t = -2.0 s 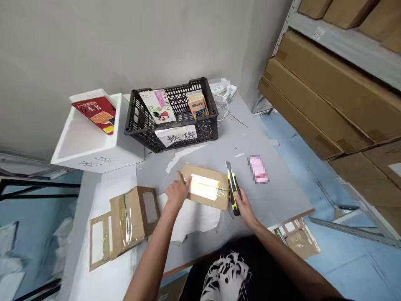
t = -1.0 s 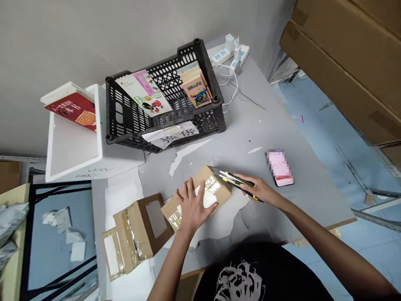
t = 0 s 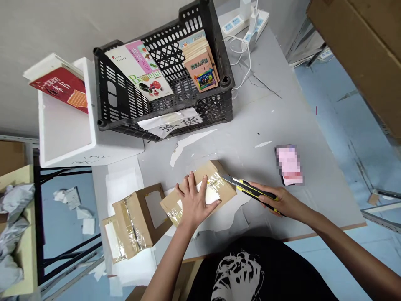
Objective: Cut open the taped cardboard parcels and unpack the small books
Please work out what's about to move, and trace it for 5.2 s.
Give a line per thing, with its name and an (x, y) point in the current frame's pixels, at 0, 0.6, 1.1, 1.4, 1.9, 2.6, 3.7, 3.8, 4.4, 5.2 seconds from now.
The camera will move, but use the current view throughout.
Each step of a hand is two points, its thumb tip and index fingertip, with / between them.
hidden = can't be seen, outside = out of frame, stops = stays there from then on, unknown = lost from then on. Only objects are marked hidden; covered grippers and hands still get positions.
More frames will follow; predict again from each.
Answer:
small taped cardboard box with white labels: (199, 195) (199, 195) (199, 196) (199, 199) (217, 209) (219, 209) (217, 208) (217, 208) (217, 205) (215, 210)
yellow and black utility knife: (251, 191) (254, 197) (268, 188) (255, 171) (255, 190) stops
white foam wrapping sheet: hidden hidden hidden hidden hidden hidden (211, 209) (211, 209) (212, 208) (219, 209)
left hand: (218, 199)/(205, 176) (219, 199)/(205, 176) (218, 198)/(205, 176) (201, 199)/(191, 179) (208, 206)/(192, 192) (210, 209)/(195, 194) (199, 207)/(192, 189) (199, 207)/(192, 188) (198, 212)/(183, 192) (196, 191)/(199, 175)
right hand: (258, 196)/(248, 182) (264, 208)/(252, 191) (273, 199)/(267, 181) (260, 186)/(254, 172) (225, 191)/(231, 173) (222, 189)/(235, 172) (221, 197)/(227, 175) (222, 197)/(227, 175) unknown

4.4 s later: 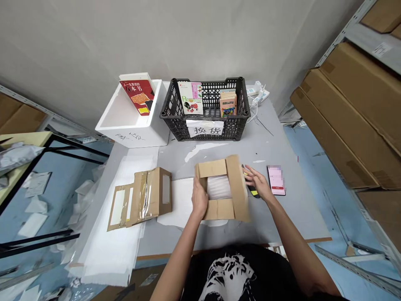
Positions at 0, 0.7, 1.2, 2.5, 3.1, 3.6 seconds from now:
small taped cardboard box with white labels: (221, 190) (222, 187) (225, 187) (213, 165) (206, 152) (202, 137)
white foam wrapping sheet: (219, 187) (227, 182) stops
left hand: (204, 193)/(198, 174) (211, 170)/(215, 160) (204, 157)/(203, 153) (182, 167)/(184, 159) (181, 163)/(187, 160) unknown

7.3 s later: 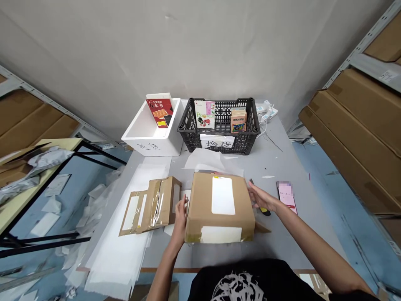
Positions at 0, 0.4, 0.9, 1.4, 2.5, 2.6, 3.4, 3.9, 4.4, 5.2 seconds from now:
small taped cardboard box with white labels: (220, 207) (234, 209) (227, 224) (216, 229) (226, 229) (224, 227) (223, 228) (223, 230) (224, 229) (225, 226)
yellow and black utility knife: (263, 207) (263, 207) (263, 207) (263, 207) (233, 207) (230, 207) (215, 218) (218, 222) (224, 245) (274, 283)
left hand: (195, 216)/(186, 195) (202, 224)/(207, 213) (193, 216)/(199, 210) (193, 208)/(195, 208) (209, 210)/(204, 207) (209, 211)/(204, 207) (209, 211)/(205, 206) (208, 210)/(206, 207) (208, 209)/(206, 207) (206, 207)/(203, 205)
right hand: (248, 181)/(242, 188) (259, 218)/(261, 204) (255, 259)/(254, 236) (240, 246)/(240, 235) unknown

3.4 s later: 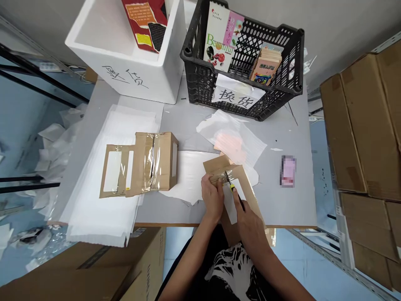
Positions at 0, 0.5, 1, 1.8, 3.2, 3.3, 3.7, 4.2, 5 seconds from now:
small taped cardboard box with white labels: (234, 199) (233, 201) (234, 200) (234, 196) (229, 176) (229, 174) (231, 173) (230, 174) (229, 175)
yellow and black utility knife: (234, 193) (235, 202) (243, 228) (316, 275) (309, 168) (314, 172) (314, 177) (317, 176) (316, 196)
left hand: (217, 180)/(213, 174) (217, 179)/(213, 175) (217, 179)/(213, 175) (214, 176)/(210, 173) (232, 173)/(227, 157) stops
right hand: (247, 213)/(233, 188) (246, 217)/(233, 194) (258, 246)/(239, 215) (295, 278)/(292, 251) (262, 174)/(255, 169) (267, 180)/(259, 172) (269, 192)/(260, 179) (275, 193)/(264, 181) (280, 212)/(269, 197)

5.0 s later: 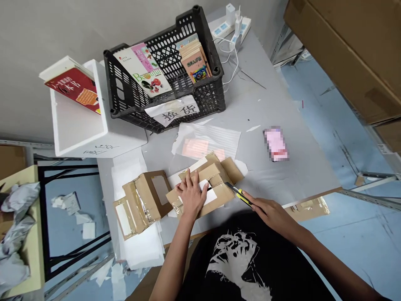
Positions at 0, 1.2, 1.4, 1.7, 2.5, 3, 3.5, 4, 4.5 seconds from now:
small taped cardboard box with white labels: (204, 186) (204, 194) (203, 196) (200, 199) (209, 201) (211, 201) (207, 207) (206, 215) (203, 203)
yellow and black utility knife: (242, 196) (240, 170) (237, 181) (237, 181) (237, 181) (237, 181) (237, 181) (238, 171) (244, 169)
left hand: (206, 183)/(196, 171) (200, 192)/(192, 175) (196, 200)/(190, 182) (199, 199)/(190, 181) (203, 191)/(188, 181) (209, 196)/(188, 180) (204, 205)/(207, 187) (208, 206)/(225, 203) (190, 192)/(195, 177)
right hand: (253, 206)/(242, 193) (243, 175)/(242, 166) (231, 185)/(233, 174) (215, 188)/(217, 174) (216, 188)/(212, 166) (222, 187)/(220, 160) (204, 186)/(202, 163) (241, 174)/(237, 164) (250, 178)/(250, 169)

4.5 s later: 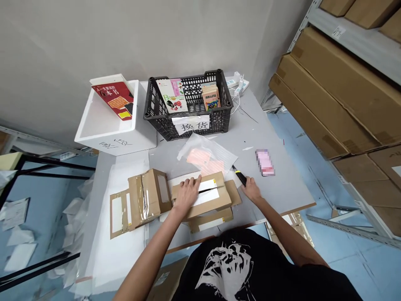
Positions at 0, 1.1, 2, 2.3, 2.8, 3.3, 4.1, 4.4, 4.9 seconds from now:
small taped cardboard box with white labels: (204, 199) (212, 208) (206, 193) (208, 193) (206, 192) (201, 190) (202, 191) (200, 188) (200, 194)
yellow and black utility knife: (240, 176) (260, 168) (248, 170) (232, 178) (234, 182) (245, 182) (252, 194) (265, 187) (239, 175)
left hand: (194, 187)/(200, 176) (206, 193)/(204, 185) (197, 173)/(194, 175) (196, 168)/(192, 169) (219, 188)/(214, 185) (216, 193)/(211, 194) (214, 189)/(209, 194) (211, 183)/(209, 188) (211, 207)/(211, 207)
right hand: (244, 185)/(244, 179) (262, 174)/(258, 167) (252, 175)/(249, 180) (237, 183)/(235, 186) (237, 185)/(234, 188) (248, 182)/(239, 177) (251, 194)/(241, 191) (263, 187)/(256, 180) (243, 179)/(241, 172)

